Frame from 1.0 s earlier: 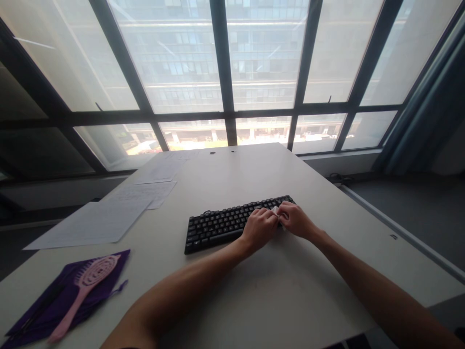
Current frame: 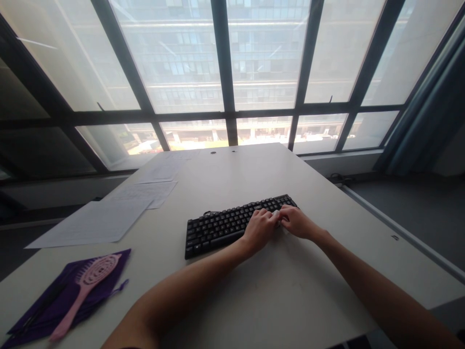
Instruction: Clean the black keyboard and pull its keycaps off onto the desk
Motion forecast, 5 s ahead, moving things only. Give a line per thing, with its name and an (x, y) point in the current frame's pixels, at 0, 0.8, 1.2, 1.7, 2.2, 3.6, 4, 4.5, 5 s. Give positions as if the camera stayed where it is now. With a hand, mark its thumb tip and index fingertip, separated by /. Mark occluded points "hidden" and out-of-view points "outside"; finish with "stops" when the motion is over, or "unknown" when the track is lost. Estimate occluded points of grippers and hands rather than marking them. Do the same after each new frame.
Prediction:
white cleaning wipe: (276, 213) (275, 210) (276, 214) (276, 213) (276, 208) (275, 209) (273, 207) (273, 207) (267, 203)
left hand: (278, 222)/(279, 218) (277, 219)/(274, 221) (277, 220)/(275, 220) (277, 220)/(276, 219) (276, 218)/(278, 213) (275, 219)/(277, 217) (274, 218)/(275, 213) (279, 224)/(276, 211) (280, 225)/(270, 204)
right hand: (283, 219)/(280, 224) (282, 216)/(278, 219) (282, 219)/(279, 222) (282, 218)/(279, 222) (283, 213)/(277, 215) (280, 213)/(273, 213) (280, 213)/(274, 213) (280, 213)/(275, 215) (271, 207)/(263, 202)

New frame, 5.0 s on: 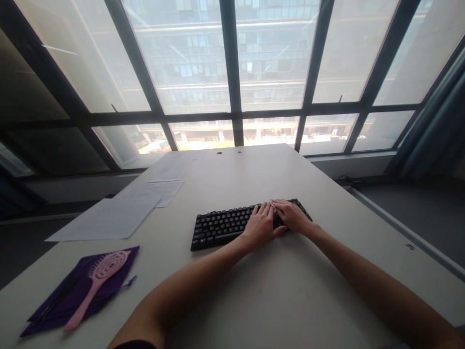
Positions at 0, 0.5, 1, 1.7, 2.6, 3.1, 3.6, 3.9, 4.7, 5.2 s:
white cleaning wipe: (272, 205) (273, 206) (273, 204) (262, 206) (259, 219) (258, 215) (258, 217) (259, 220) (211, 225) (215, 225)
left hand: (285, 227)/(275, 205) (286, 228)/(277, 208) (269, 218)/(276, 204) (257, 219)/(268, 209) (255, 233)/(261, 220) (249, 230)/(261, 216) (252, 232)/(261, 219) (252, 234)/(263, 221) (198, 244)/(211, 227) (201, 247)/(216, 227)
right hand: (276, 209)/(268, 204) (277, 211)/(274, 212) (275, 212)/(267, 208) (266, 218)/(256, 213) (264, 232)/(252, 223) (265, 227)/(252, 219) (267, 230)/(253, 221) (267, 232)/(255, 225) (213, 245)/(203, 229) (221, 242)/(208, 230)

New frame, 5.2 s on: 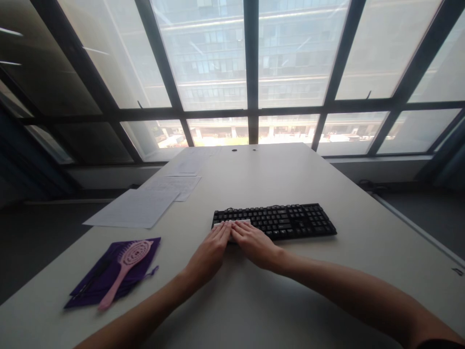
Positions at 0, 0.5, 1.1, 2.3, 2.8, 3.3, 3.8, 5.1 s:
white cleaning wipe: (232, 224) (278, 221) (246, 225) (241, 209) (267, 216) (266, 216) (267, 216) (335, 194)
left hand: (218, 244)/(233, 226) (271, 239)/(282, 222) (234, 241)/(246, 226) (234, 220)/(242, 209) (260, 216)/(261, 215) (258, 214)/(262, 204) (253, 204)/(252, 199) (263, 221)/(271, 218)
right hand: (238, 242)/(226, 228) (296, 237)/(276, 222) (254, 241)/(244, 226) (254, 219)/(237, 210) (279, 215)/(268, 210) (271, 215)/(267, 197) (275, 207)/(276, 207) (327, 192)/(328, 190)

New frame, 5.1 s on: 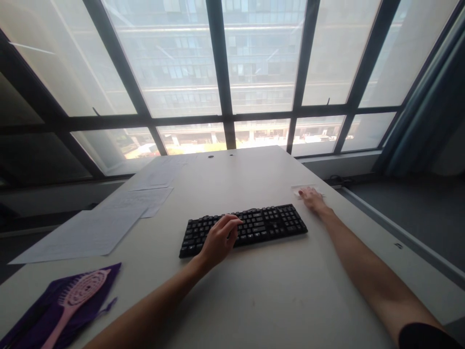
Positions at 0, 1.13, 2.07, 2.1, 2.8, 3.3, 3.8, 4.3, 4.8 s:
pink hairbrush: (75, 302) (75, 302) (86, 292) (95, 284) (203, 224) (198, 234) stops
left hand: (236, 228)/(243, 224) (230, 236)/(238, 231) (110, 264)/(105, 246) (113, 260)/(110, 241) (192, 266)/(189, 219) (192, 256)/(188, 224) (192, 244)/(203, 233) stops
right hand: (299, 191)/(300, 189) (299, 182)/(299, 177) (122, 295)/(120, 270) (121, 293)/(124, 260) (215, 228)/(206, 220) (212, 238)/(201, 232) stops

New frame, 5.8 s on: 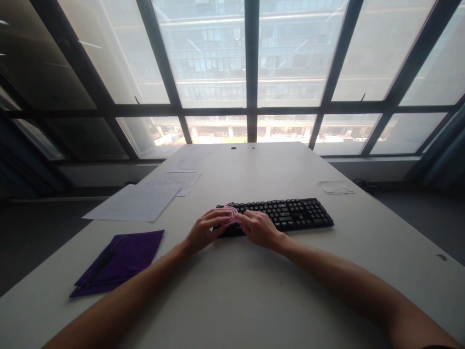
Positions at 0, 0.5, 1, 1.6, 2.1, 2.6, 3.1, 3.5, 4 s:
pink hairbrush: (233, 215) (233, 218) (233, 218) (233, 219) (233, 219) (233, 218) (233, 220) (232, 215) (232, 204)
left hand: (228, 226)/(234, 219) (228, 228)/(232, 222) (227, 229)/(231, 224) (228, 229)/(233, 220) (227, 229)/(232, 222) (225, 224)/(230, 221) (224, 224)/(231, 219) (223, 219)/(230, 214) (220, 215)/(226, 202)
right hand: (242, 223)/(235, 217) (240, 225)/(234, 220) (241, 226)/(234, 220) (240, 225)/(234, 219) (240, 225)/(235, 220) (240, 224)/(234, 220) (239, 224)/(234, 220) (241, 222)/(232, 217) (242, 210)/(233, 208)

